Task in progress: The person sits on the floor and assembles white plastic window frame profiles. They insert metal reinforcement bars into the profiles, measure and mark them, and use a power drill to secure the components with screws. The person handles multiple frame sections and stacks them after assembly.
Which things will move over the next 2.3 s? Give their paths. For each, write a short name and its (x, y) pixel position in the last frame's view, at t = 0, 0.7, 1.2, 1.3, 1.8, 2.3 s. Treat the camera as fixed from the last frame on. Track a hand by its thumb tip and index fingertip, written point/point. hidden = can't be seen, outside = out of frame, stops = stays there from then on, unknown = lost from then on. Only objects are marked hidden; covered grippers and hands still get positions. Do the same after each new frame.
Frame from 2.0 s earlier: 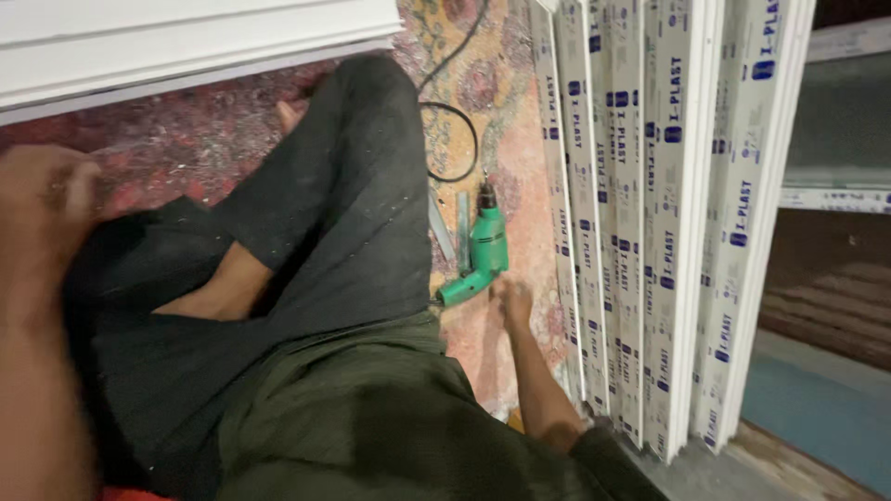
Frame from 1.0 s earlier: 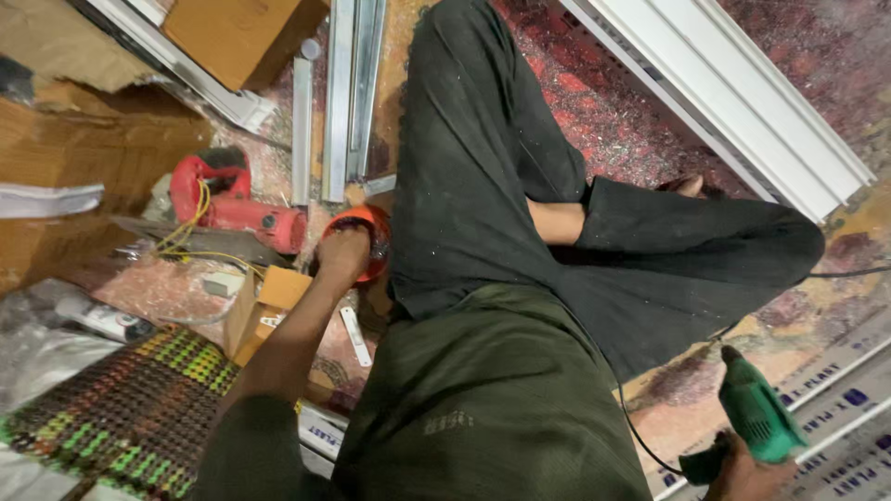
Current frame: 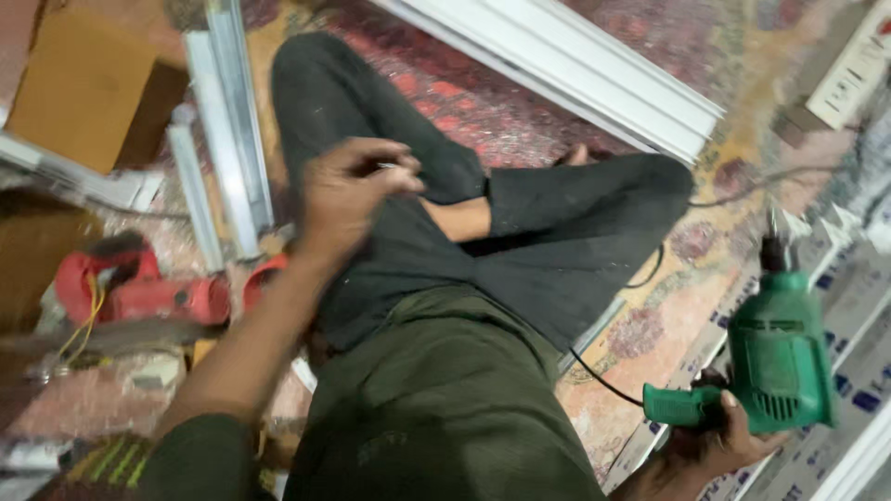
green power drill: (774, 355) (616, 329) (618, 321) (618, 319) (609, 258) (644, 69)
small metal screw: (391, 167) (488, 198) (497, 191) (497, 190) (500, 150) (523, 24)
left hand: (404, 176)/(404, 163) (477, 177)/(481, 187) (486, 172)/(486, 187) (487, 172)/(486, 186) (497, 131)/(496, 143) (494, 143)/(490, 138)
right hand: (726, 394)/(781, 391) (608, 392)/(656, 355) (609, 378)/(657, 338) (609, 375)/(656, 335) (598, 313)/(645, 272) (649, 129)/(700, 40)

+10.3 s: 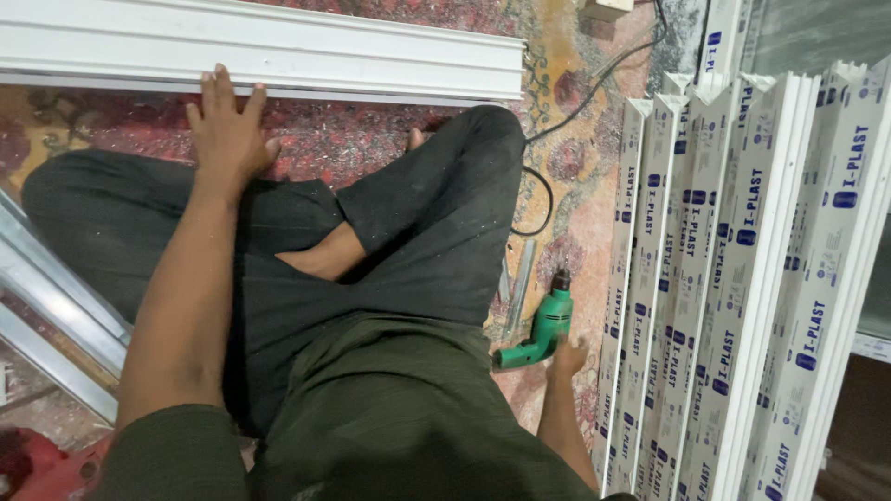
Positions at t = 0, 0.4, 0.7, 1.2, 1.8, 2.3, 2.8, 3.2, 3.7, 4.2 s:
green power drill: (551, 320) (494, 343) stops
long white plastic frame profile: (237, 46) (237, 46) (237, 46) (237, 46) outside outside outside hidden outside (81, 155)
left hand: (277, 145)/(259, 91) (269, 133)/(262, 126) (262, 132)/(251, 112) (257, 137)/(248, 114) (241, 173)/(230, 146) (246, 176)/(232, 150) (247, 176)/(235, 151) (251, 167)/(240, 139) (233, 128)/(215, 113) (246, 135)/(214, 128)
right hand: (561, 323)/(583, 324) (507, 207)/(535, 182) (432, 178)/(450, 144) (508, 78)/(518, 68) (503, 70)/(496, 80) (495, 67)/(484, 89) (498, 55)/(499, 78) (566, 26)/(555, 49) (524, 201)/(512, 215) (478, 237)/(504, 201)

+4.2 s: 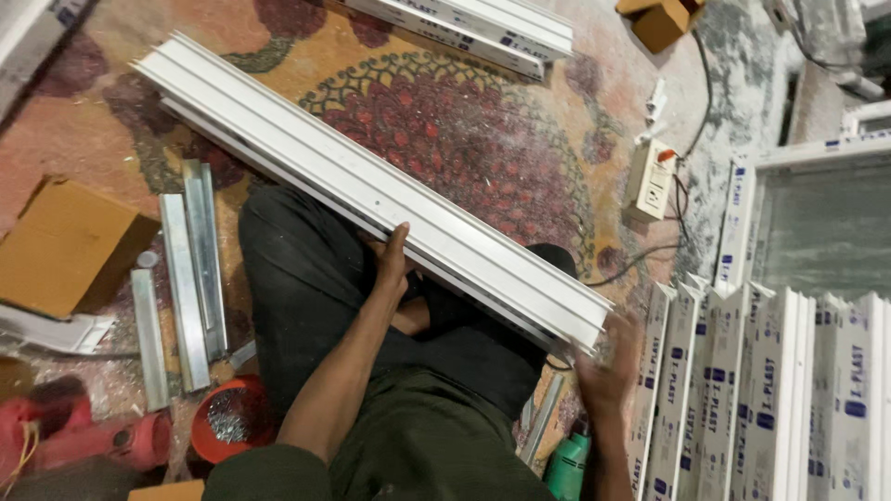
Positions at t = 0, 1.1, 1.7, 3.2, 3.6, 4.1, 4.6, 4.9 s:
long white plastic frame profile: (376, 202) (382, 148) (411, 145) (363, 156) (317, 186) (264, 182) (108, 245) (0, 130)
left hand: (406, 230)/(376, 222) (451, 253)/(442, 230) (453, 271)/(445, 247) (407, 212)/(416, 194) (373, 244)/(394, 222) (101, 252)/(116, 188) (61, 324)/(53, 276) outside
right hand: (569, 339)/(597, 316) (531, 251)/(519, 197) (534, 226)/(527, 179) (525, 303)/(541, 253) (537, 292)/(539, 242) (531, 141)/(550, 100) (221, 148)/(197, 120) outside

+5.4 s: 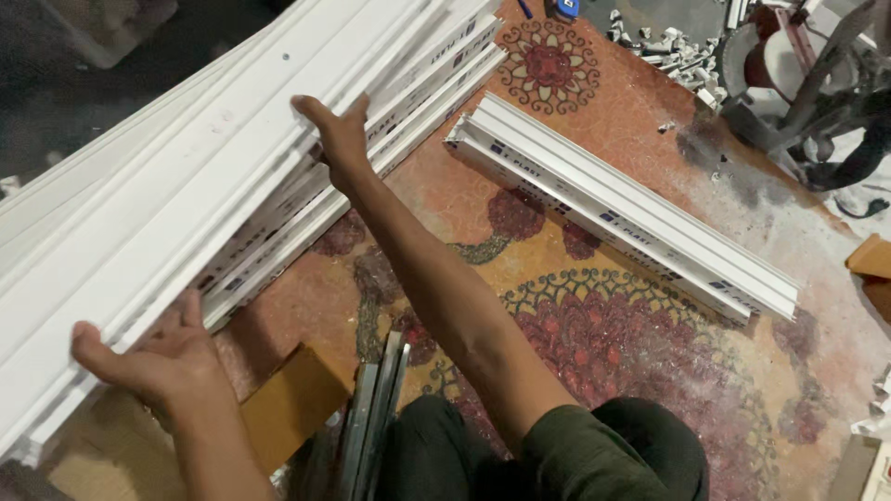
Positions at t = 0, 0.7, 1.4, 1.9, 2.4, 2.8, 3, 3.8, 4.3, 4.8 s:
long white plastic frame profile: (209, 153) (216, 97) (217, 110) (205, 100) (155, 112) (155, 112) (155, 112) hidden hidden hidden
white plastic frame profile: (626, 209) (626, 209) (626, 209) (626, 209) (626, 209) (626, 209) (626, 209) (597, 213) (585, 212) (544, 271)
left hand: (87, 329)/(107, 308) (54, 254)/(90, 255) (150, 223)/(134, 233) (132, 229)/(132, 230) (112, 221)/(94, 239) (141, 185)/(80, 153) (134, 201)/(78, 160) (337, 368)/(321, 338) (471, 480)/(470, 461) (476, 492)/(473, 459)
right hand: (299, 100)/(371, 98) (278, 72)/(337, 54) (293, 82)/(326, 59) (280, 82)/(318, 55) (276, 110)/(311, 63) (278, 131)/(300, 85) (280, 142)/(294, 95) (590, 241)/(607, 217) (579, 250)/(588, 247) (555, 307)/(578, 256)

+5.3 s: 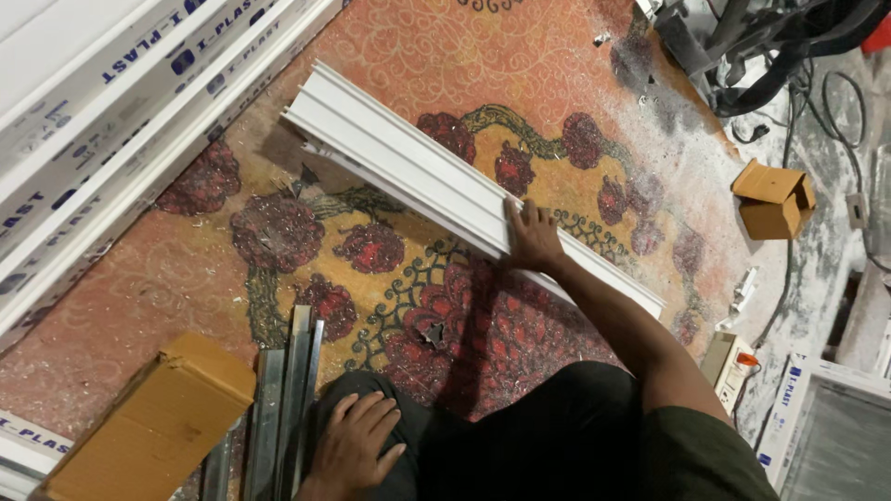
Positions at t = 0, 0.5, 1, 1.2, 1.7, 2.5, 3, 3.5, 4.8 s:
white plastic frame profile: (473, 198) (490, 295) (507, 330) (525, 368) (525, 368) (525, 368) (525, 368) (525, 368) (529, 382)
metal reinforcement bar: (308, 406) (308, 406) (308, 406) (308, 406) (308, 406) (280, 449) outside (741, 486) (558, 492)
left hand: (402, 447)/(395, 412) (402, 449)/(395, 412) (394, 466)/(385, 426) (373, 467)/(354, 425) outside outside outside outside (513, 475)/(521, 468)
right hand: (495, 272)/(511, 198) (527, 331)/(527, 288) (538, 355)/(534, 304) (664, 404)/(673, 354) outside outside outside outside outside/(674, 492)

